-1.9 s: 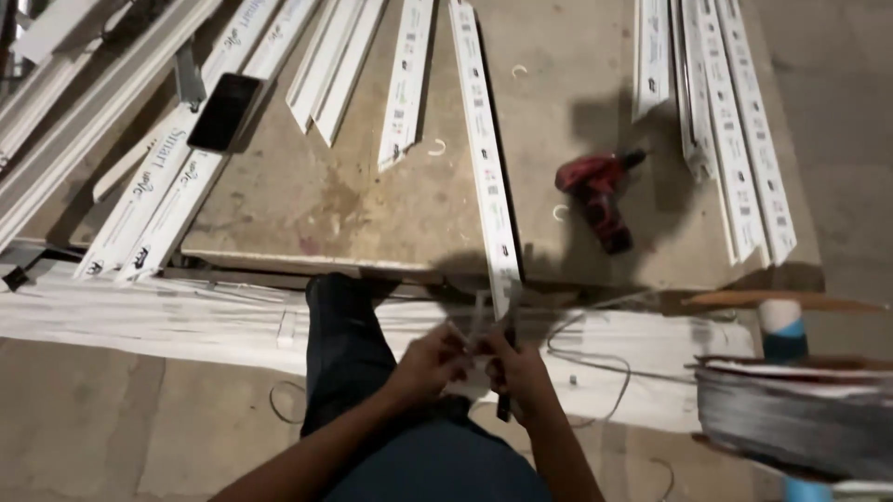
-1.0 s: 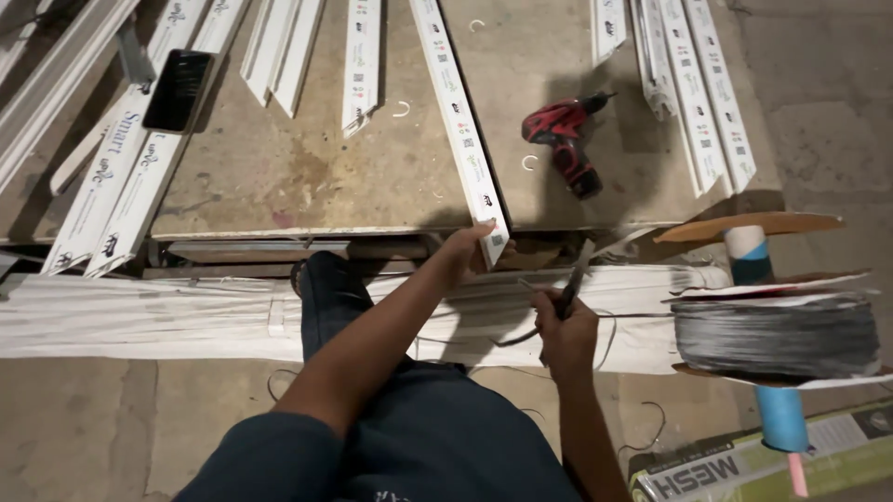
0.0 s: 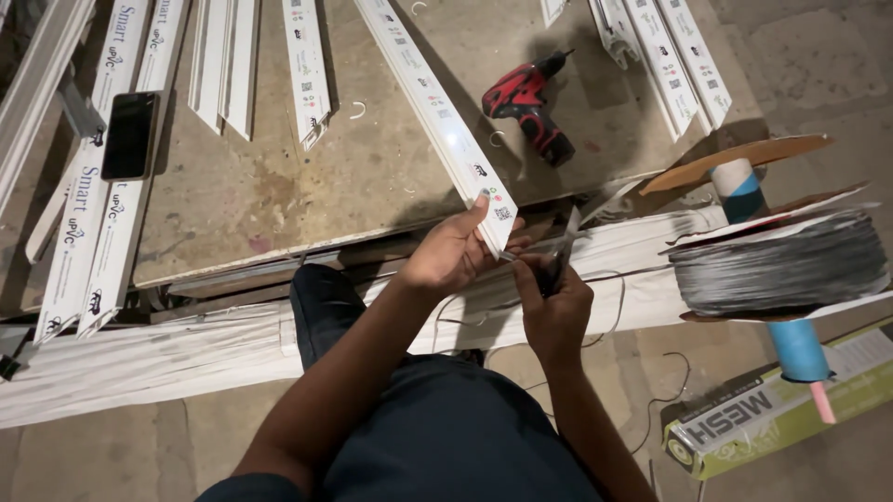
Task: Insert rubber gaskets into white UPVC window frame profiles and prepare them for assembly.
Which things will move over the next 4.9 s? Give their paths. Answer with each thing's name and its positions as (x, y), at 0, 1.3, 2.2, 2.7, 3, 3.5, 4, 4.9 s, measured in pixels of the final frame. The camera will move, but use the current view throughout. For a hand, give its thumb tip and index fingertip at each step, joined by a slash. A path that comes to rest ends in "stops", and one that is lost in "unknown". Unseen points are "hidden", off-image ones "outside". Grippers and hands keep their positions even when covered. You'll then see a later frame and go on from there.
white mitred UPVC profile: (437, 112) (409, 119) (412, 161) (419, 173) (446, 201) (483, 250) (504, 278) (394, 231)
metal utility knife: (564, 254) (532, 243) (512, 296) (513, 306) (538, 330) (600, 340) (643, 347) (562, 227)
grey gasket strip: (513, 259) (489, 288) (491, 310) (486, 309) (503, 310) (529, 296) (520, 312) (440, 250)
left hand: (476, 196)/(509, 212) (481, 249)/(495, 240) (408, 140)/(420, 153) (445, 194)/(449, 204) (436, 139)/(435, 151) (462, 185)/(462, 195) (435, 244)/(446, 266) (317, 234)/(341, 241)
right hand: (519, 263)/(522, 262) (511, 230)/(502, 248) (493, 275)/(495, 288) (495, 291)/(496, 302) (525, 320)/(527, 335) unknown

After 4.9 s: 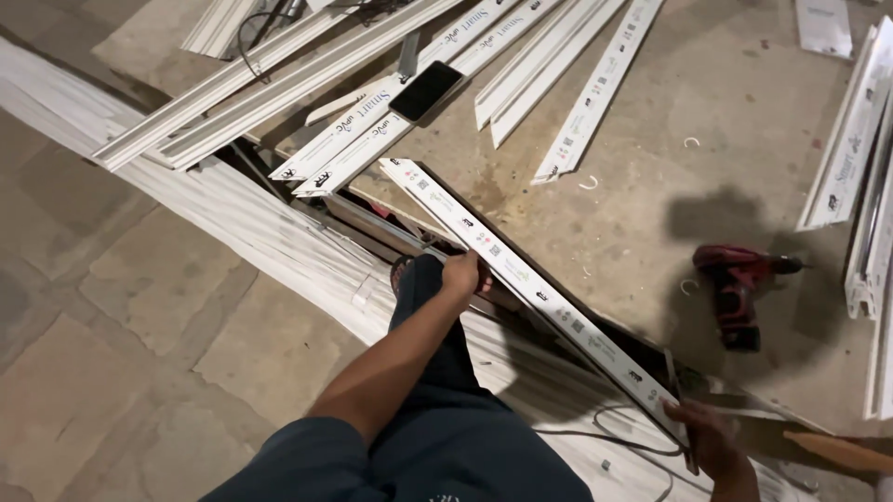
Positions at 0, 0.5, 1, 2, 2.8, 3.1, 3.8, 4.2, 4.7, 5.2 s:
white mitred UPVC profile: (530, 290) (520, 262) (511, 264) (509, 269) (476, 282) (479, 280) (487, 277) (498, 273) (506, 278) (518, 303)
metal utility knife: (678, 402) (660, 344) (658, 359) (660, 380) (685, 441) (647, 388) (657, 430) (646, 499) (692, 445) (685, 490)
grey gasket strip: (558, 335) (553, 307) (572, 330) (548, 323) (611, 400) (615, 404) (625, 398) (638, 384) (652, 355) (536, 275)
left hand: (473, 247)/(486, 266) (453, 223)/(462, 231) (537, 307)/(533, 301) (487, 251)/(478, 243) (568, 394)/(572, 379) (575, 396)/(625, 374) (586, 386)/(606, 375) (589, 377)/(616, 366) (621, 337)/(601, 328) (545, 250)/(546, 240)
right hand: (672, 402)/(668, 406) (652, 350)/(644, 353) (646, 359)/(647, 371) (642, 375)/(647, 391) (683, 415)/(663, 425) (652, 407)/(657, 404) (652, 435)/(639, 444) (628, 496)/(612, 494) (667, 424)/(659, 430) (677, 459)/(651, 469)

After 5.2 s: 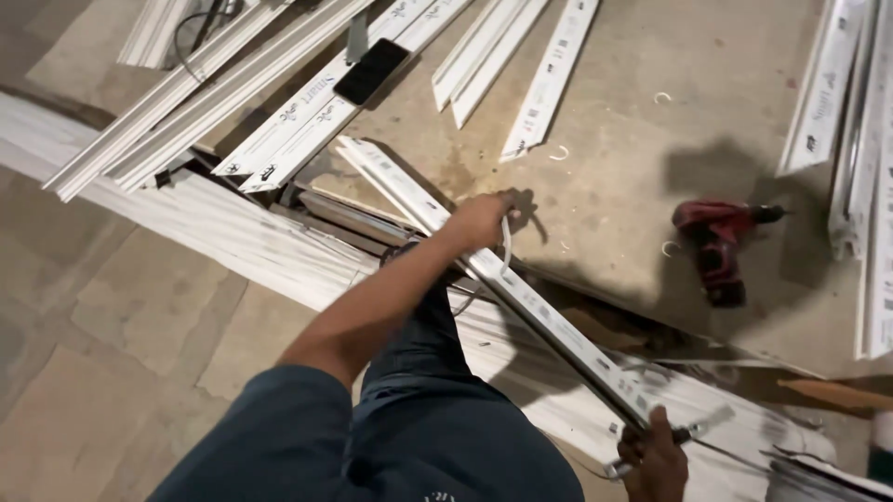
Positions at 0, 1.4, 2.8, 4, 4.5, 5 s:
white mitred UPVC profile: (495, 276) (510, 291) (515, 312) (700, 409) (711, 188) (656, 117)
metal utility knife: (673, 439) (666, 486) (659, 484) (657, 441) outside hidden
grey gasket strip: (505, 248) (500, 312) (488, 310) (622, 425) hidden hidden
left hand: (511, 221)/(511, 210) (471, 257)/(476, 235) (466, 257)/(470, 238) (633, 399)/(686, 380) (736, 208)/(758, 153) (646, 228)/(651, 231)
right hand: (663, 411)/(639, 423) (675, 447)/(651, 454) (658, 452)/(637, 460) (712, 414)/(688, 404) (861, 501)/(838, 493) unknown

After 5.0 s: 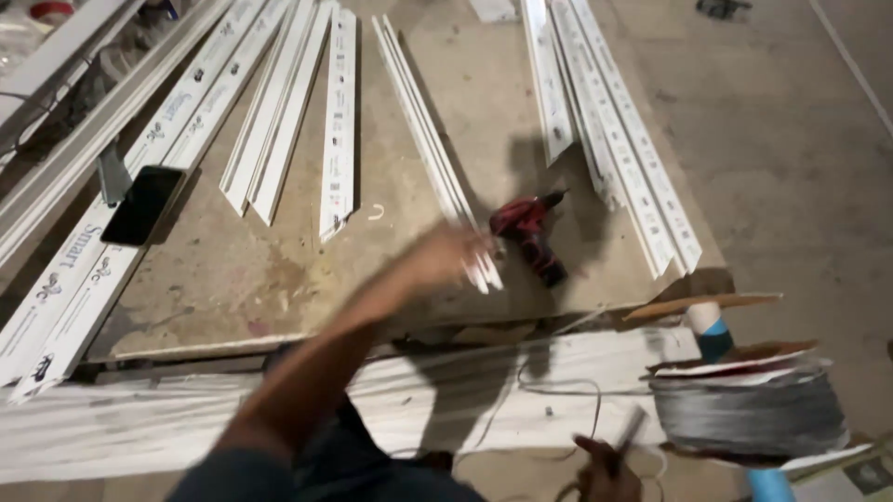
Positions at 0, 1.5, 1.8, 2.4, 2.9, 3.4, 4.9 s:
white mitred UPVC profile: (434, 153) (410, 181) (415, 176) (447, 220) (447, 222) (448, 222) (431, 248)
metal utility knife: hidden (566, 396) (559, 401) (562, 384) (546, 388) (527, 380) (495, 364)
grey gasket strip: (558, 386) (506, 437) (507, 444) (500, 387) (496, 384) (484, 418) (461, 400)
left hand: (471, 242)/(477, 243) (456, 276)/(441, 278) (463, 269)/(433, 263) (488, 305)/(498, 300) (488, 305)/(501, 305) (486, 309)/(504, 314) (450, 340)/(454, 341)

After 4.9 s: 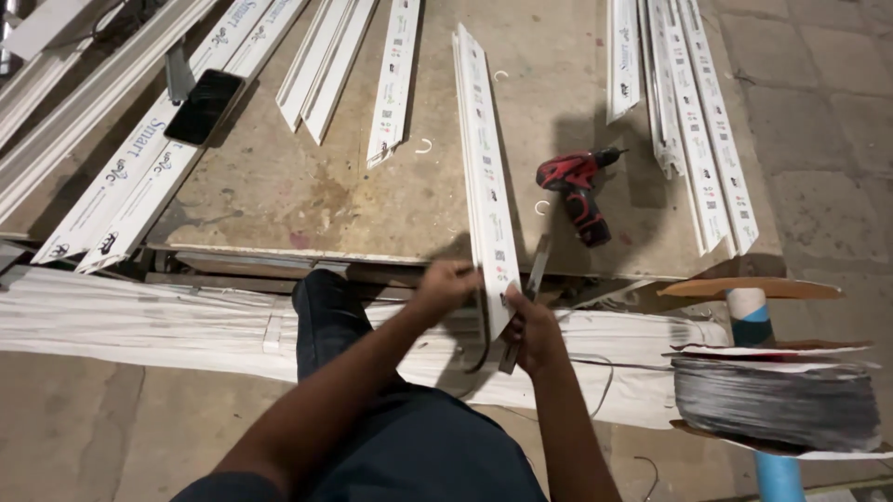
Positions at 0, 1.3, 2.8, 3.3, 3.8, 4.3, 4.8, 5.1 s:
white mitred UPVC profile: (484, 181) (510, 250) (400, 250) (350, 265) (367, 264) (390, 267) (393, 259) (399, 256)
metal utility knife: (526, 304) (576, 379) (558, 273) (545, 294) (639, 342) (562, 305) (633, 342) (569, 358)
grey gasket strip: (484, 335) (516, 327) (468, 292) (491, 284) (535, 333) (531, 351) (536, 328) (544, 323)
left hand: (485, 275)/(487, 279) (489, 200)/(484, 211) (373, 258)/(379, 262) (436, 279)/(428, 265) (475, 335)/(488, 326) (472, 341)/(499, 324) (480, 331)/(524, 317) (483, 324)/(532, 308)
right hand: (513, 291)/(514, 303) (563, 372)/(550, 375) (546, 277)/(547, 284) (536, 306)/(540, 302) (603, 325)/(592, 338) (558, 319)/(554, 308) (605, 338)/(609, 338) (566, 366)/(557, 376)

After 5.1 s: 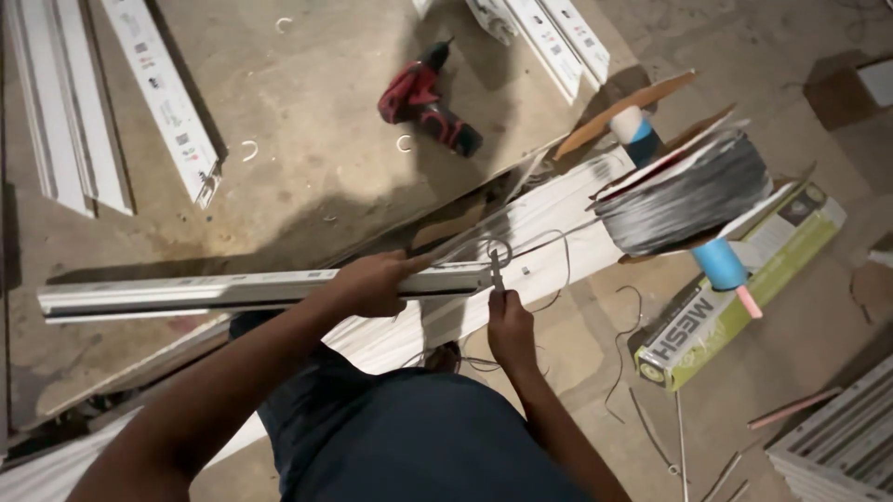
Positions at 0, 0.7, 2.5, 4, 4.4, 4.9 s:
white mitred UPVC profile: (268, 290) (273, 285) hidden (362, 157) (359, 163) (369, 162)
metal utility knife: (498, 282) (545, 301) hidden (463, 263) (454, 265) (451, 264)
grey gasket strip: (453, 268) (453, 270) (354, 219) (372, 201) stops
left hand: (396, 303)/(436, 259) (392, 298)/(429, 254) (360, 263)/(356, 240) (406, 223)/(395, 224) (404, 225)/(391, 226) (402, 217)/(395, 223)
right hand: (497, 292)/(496, 302) (523, 305)/(525, 305) unknown

